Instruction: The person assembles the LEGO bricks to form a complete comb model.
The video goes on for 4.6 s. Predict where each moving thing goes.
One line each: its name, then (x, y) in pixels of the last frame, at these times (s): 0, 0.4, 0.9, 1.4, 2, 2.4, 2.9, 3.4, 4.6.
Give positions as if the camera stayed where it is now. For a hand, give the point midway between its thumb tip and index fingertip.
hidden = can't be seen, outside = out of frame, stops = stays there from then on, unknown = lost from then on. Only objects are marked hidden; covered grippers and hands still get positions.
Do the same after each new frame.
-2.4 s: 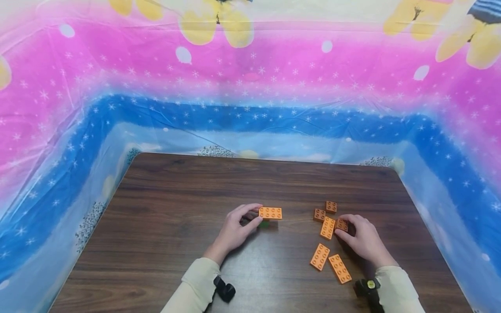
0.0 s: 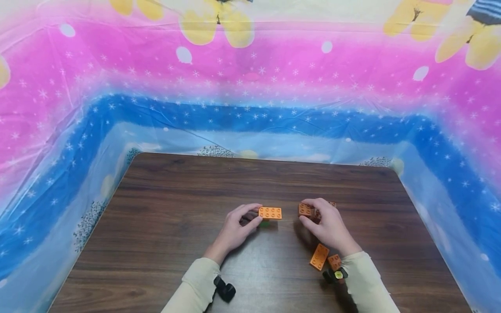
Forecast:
small brown square brick: (305, 210) (291, 207) (273, 210) (268, 210) stops
right hand: (294, 207) (281, 206) (265, 208) (260, 208) (259, 208) (257, 207) (257, 208) (258, 207) (262, 206)

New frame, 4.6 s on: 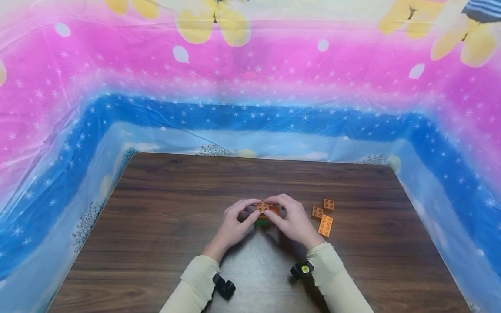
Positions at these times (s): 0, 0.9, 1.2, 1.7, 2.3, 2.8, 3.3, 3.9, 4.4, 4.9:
long orange brick: hidden hidden hidden hidden (317, 256) (317, 256) (317, 254) (320, 251) (329, 247) (332, 244)
right hand: (260, 205) (260, 206) (260, 205) (264, 205) (289, 214) (297, 235) (301, 249) (304, 249) (314, 244) (317, 241)

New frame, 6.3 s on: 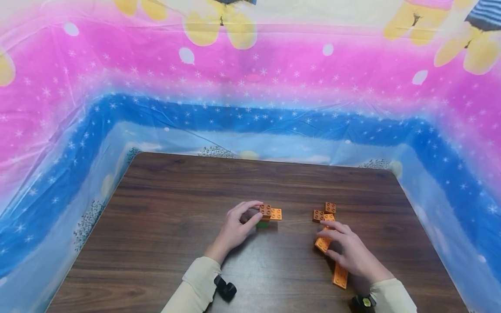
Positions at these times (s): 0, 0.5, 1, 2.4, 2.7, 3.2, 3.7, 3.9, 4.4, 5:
long orange brick: (324, 243) (323, 237) (320, 231) (296, 217) (285, 212) (276, 210) (274, 208) stops
right hand: (313, 240) (311, 235) (306, 229) (283, 214) (273, 210) (265, 207) (263, 205) stops

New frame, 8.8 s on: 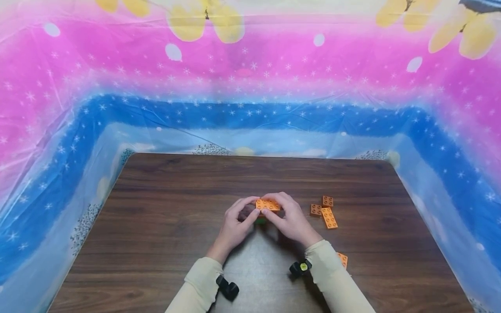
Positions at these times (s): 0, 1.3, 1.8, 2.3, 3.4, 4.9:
small brown square brick: (315, 210) (315, 210) (315, 210) (315, 211) (314, 211) (296, 201)
right hand: (257, 203) (300, 203) (302, 207) (304, 209) (303, 209) (287, 199)

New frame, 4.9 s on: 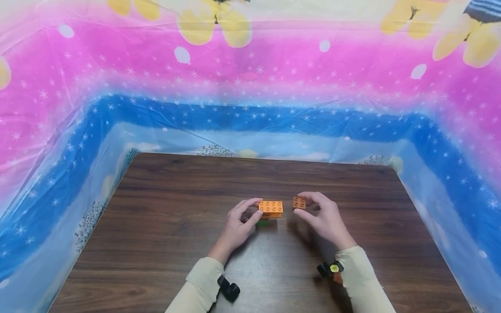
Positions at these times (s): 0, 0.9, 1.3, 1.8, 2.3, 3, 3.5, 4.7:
small brown square brick: (299, 203) (291, 199) (283, 198) (275, 197) (269, 200) (267, 201) stops
right hand: (290, 202) (282, 197) (277, 196) (270, 196) (265, 199) (262, 201) stops

